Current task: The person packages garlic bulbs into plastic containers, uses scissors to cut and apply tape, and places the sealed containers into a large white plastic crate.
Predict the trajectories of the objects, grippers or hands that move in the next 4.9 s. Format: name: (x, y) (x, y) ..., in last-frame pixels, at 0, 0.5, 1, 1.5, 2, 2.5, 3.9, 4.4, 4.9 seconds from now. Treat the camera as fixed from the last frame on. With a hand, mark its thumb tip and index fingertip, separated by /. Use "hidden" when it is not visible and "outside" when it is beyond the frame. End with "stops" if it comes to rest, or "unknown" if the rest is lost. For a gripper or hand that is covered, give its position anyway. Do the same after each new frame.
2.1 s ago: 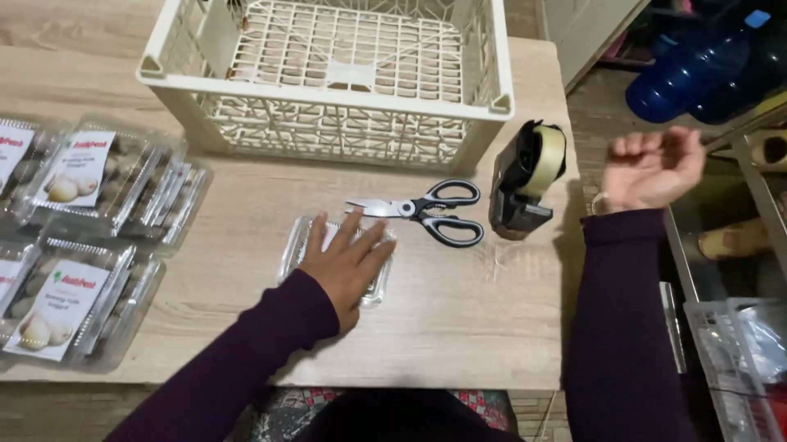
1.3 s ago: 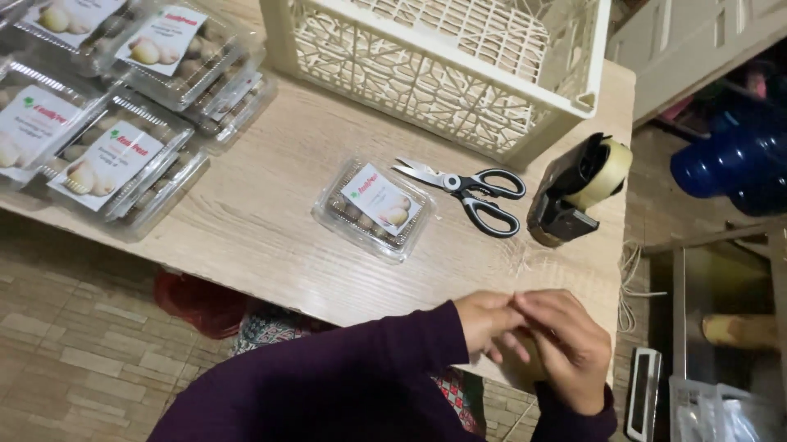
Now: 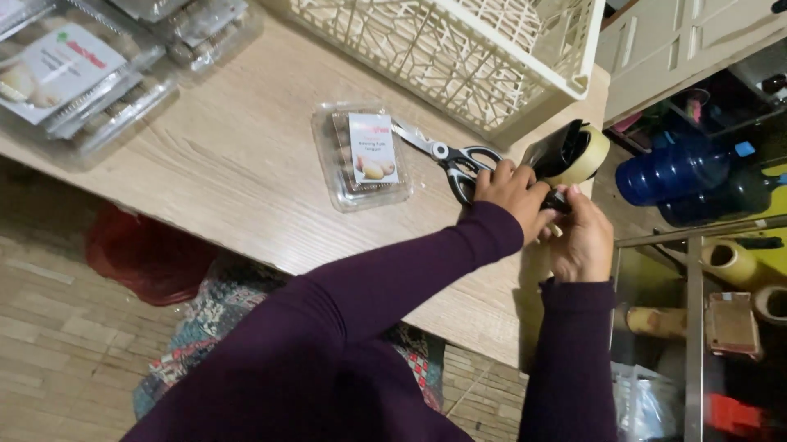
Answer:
strip of clear tape: hidden hidden (541, 240) (532, 238) hidden hidden (524, 243) hidden hidden
left hand: (553, 212)/(544, 191) (551, 211)/(539, 193) (554, 216)/(538, 195) (557, 210)/(541, 223) (553, 211)/(544, 193) (551, 209)/(538, 195) (542, 217)/(541, 220) (527, 236)/(541, 221) (499, 329)/(508, 281)
right hand: (571, 183)/(558, 188) (583, 223)/(570, 221) (538, 268)/(524, 270) (526, 259)/(514, 263) (559, 255)/(547, 260) (554, 259)/(544, 263) (521, 265)/(513, 260) (517, 280)/(505, 277) (469, 288)/(465, 280)

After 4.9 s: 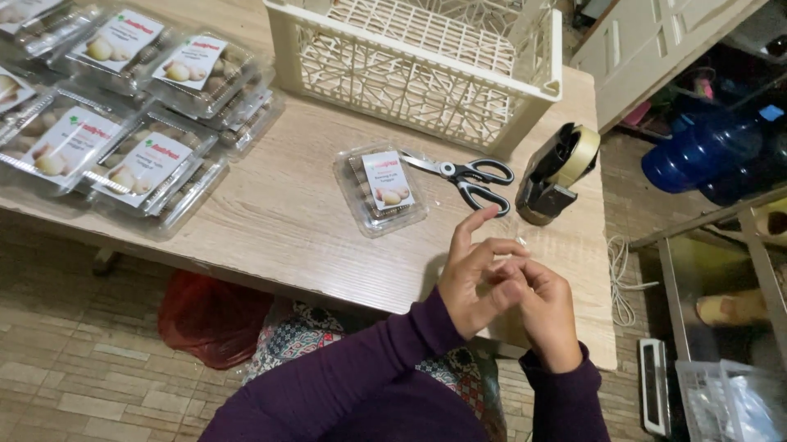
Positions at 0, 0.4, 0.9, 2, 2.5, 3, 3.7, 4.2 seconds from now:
strip of clear tape: hidden hidden hidden (415, 233) (408, 227) (410, 220) (404, 216) (403, 214)
left hand: (518, 288)/(524, 255) (454, 245)/(473, 222) (468, 271)/(482, 273) (388, 222)/(381, 200) (383, 220)/(374, 201) (383, 222)/(378, 225) (376, 218)/(358, 205) (371, 215)/(353, 199)
right hand: (497, 277)/(493, 272) (508, 277)/(513, 296) (574, 286)/(580, 315) (442, 237)/(450, 237) (437, 227)/(442, 225) (438, 220)/(441, 220) (432, 216)/(439, 195) (434, 209)/(443, 187)

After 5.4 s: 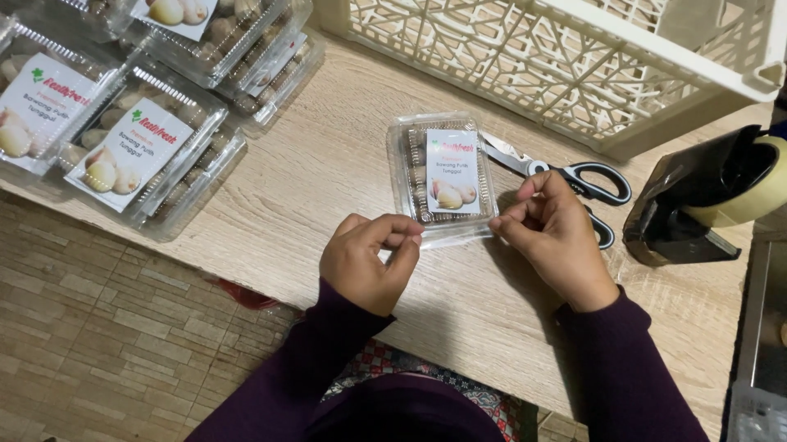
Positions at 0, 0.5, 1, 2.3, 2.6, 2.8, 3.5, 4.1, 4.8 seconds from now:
clear plastic garlic container with label: (443, 178) (441, 171) (437, 172) (437, 164) (436, 163) (437, 162) (437, 158) (414, 121) (426, 118)
black and white scissors: (550, 174) (550, 174) (550, 174) (550, 174) (550, 174) (550, 174) (552, 174) (547, 201) (538, 211)
left hand: (411, 242)/(416, 241) (418, 231)/(396, 200) (482, 233)/(493, 167) (456, 227)/(495, 172) (457, 222)/(493, 172) (445, 219)/(489, 177) (419, 168)/(389, 170) (428, 129)/(396, 119) (444, 152)/(427, 101)
right hand: (493, 227)/(514, 200) (493, 222)/(510, 199) (494, 224)/(500, 196) (471, 225)/(482, 228) (474, 216)/(492, 226) (495, 204)/(505, 219) (587, 219)/(586, 174) (577, 241)/(572, 191) (538, 251)/(511, 208)

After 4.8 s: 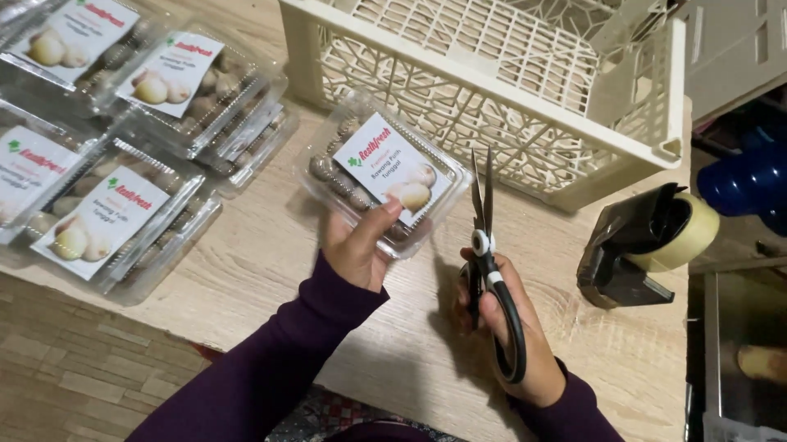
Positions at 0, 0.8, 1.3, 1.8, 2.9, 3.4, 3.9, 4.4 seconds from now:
black and white scissors: (486, 255) (479, 238) (478, 242) (475, 246) (469, 256) (466, 256) (475, 248) (490, 236)
left hand: (396, 206)/(382, 160) (404, 213)/(382, 156) (398, 214)/(387, 166) (392, 211)/(381, 167) (379, 212)/(384, 171) (379, 210)/(384, 168) (385, 217)/(397, 177) (344, 174)/(378, 153)
right hand: (482, 295)/(461, 254) (475, 275)/(454, 240) (478, 281)/(454, 247) (482, 287)/(454, 253) (486, 296)/(446, 268) (485, 300)/(449, 266) (483, 289)/(455, 261) (493, 276)/(469, 241)

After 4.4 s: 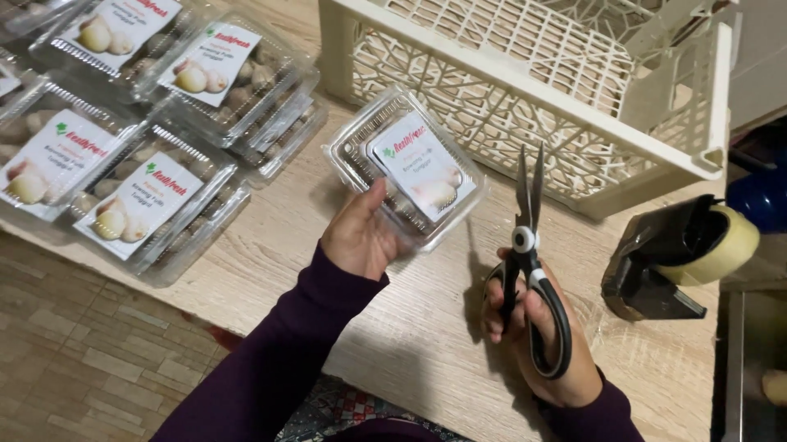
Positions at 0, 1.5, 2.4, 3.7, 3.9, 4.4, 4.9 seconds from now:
clear plastic garlic container with label: (407, 168) (473, 276) (446, 236) (476, 297) stops
black and white scissors: (525, 250) (531, 232) stops
left hand: (379, 180)/(412, 160) (471, 287)/(482, 245) (419, 194)/(452, 213) (543, 385)/(553, 325) (657, 323)/(647, 266) (676, 315)/(659, 289) (662, 312)/(649, 289)
right hand: (527, 292)/(500, 254) (568, 263)/(567, 218) (514, 298)/(521, 308) (703, 286)/(684, 289) (707, 286)/(690, 292) (743, 323)/(723, 331) outside

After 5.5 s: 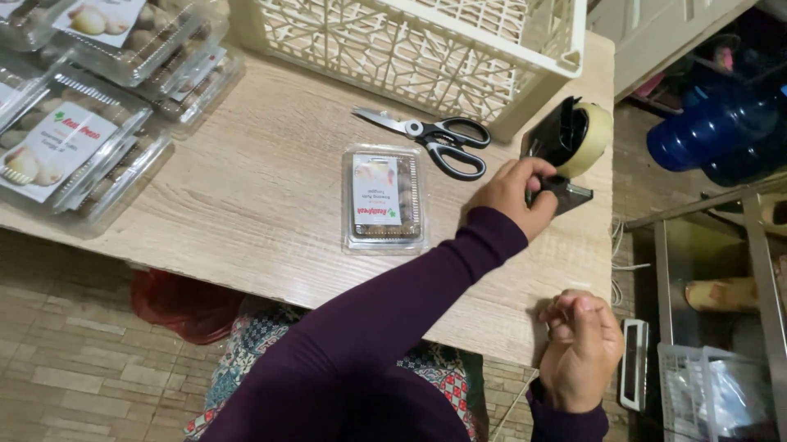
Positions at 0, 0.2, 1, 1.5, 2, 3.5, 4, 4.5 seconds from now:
clear plastic garlic container with label: (384, 198) (384, 198) (384, 198) (384, 198) (384, 198) (384, 198) (384, 198) (354, 184)
strip of clear tape: (578, 246) (590, 246) (582, 250) (570, 250) (566, 252) hidden hidden (366, 212)
left hand: (543, 196)/(552, 176) (555, 175)/(557, 169) (593, 165)/(596, 121) (577, 167)/(602, 110) (571, 214)/(568, 211) (492, 366)/(504, 293) (387, 315)/(361, 258) (320, 232)/(320, 206)
right hand: (583, 298)/(565, 304) (599, 300)/(585, 303) (578, 301)/(568, 307) (557, 293)/(546, 305) (561, 290)/(548, 295) (505, 323)/(499, 326) (430, 218)/(439, 228) (407, 210)/(415, 213)

